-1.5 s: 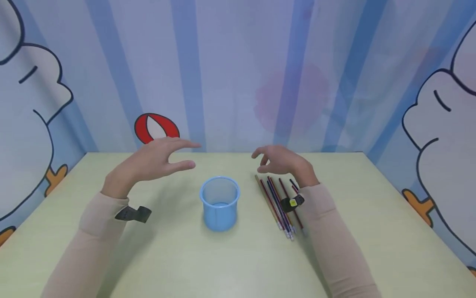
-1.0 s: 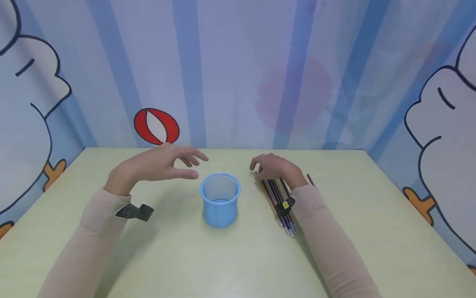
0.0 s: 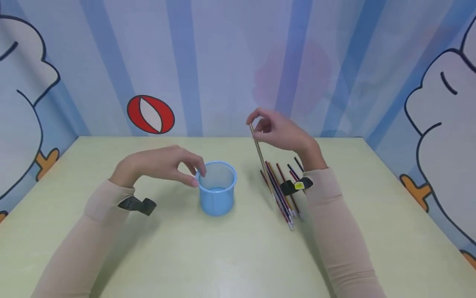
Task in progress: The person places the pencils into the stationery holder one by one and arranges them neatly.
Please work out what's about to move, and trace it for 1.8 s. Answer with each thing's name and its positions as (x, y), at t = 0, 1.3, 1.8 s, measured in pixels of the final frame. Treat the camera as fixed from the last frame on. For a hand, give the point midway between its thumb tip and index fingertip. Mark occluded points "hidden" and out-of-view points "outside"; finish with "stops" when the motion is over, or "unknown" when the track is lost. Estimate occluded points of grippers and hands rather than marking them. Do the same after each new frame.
yellow pencil: (261, 159) (207, 167) (207, 167)
right hand: (249, 133) (204, 145) (207, 143)

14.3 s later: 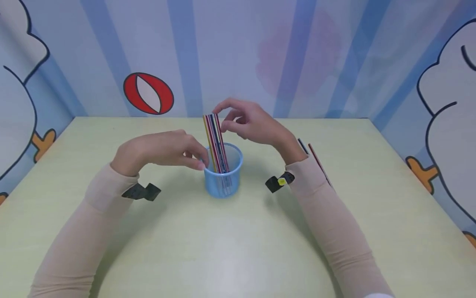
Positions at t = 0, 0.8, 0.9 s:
right hand: (219, 122) (237, 124) (243, 125)

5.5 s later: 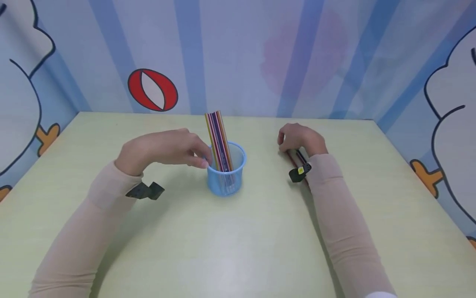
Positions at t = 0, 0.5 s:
red striped pencil: (299, 172) (290, 150)
right hand: (277, 147) (277, 119)

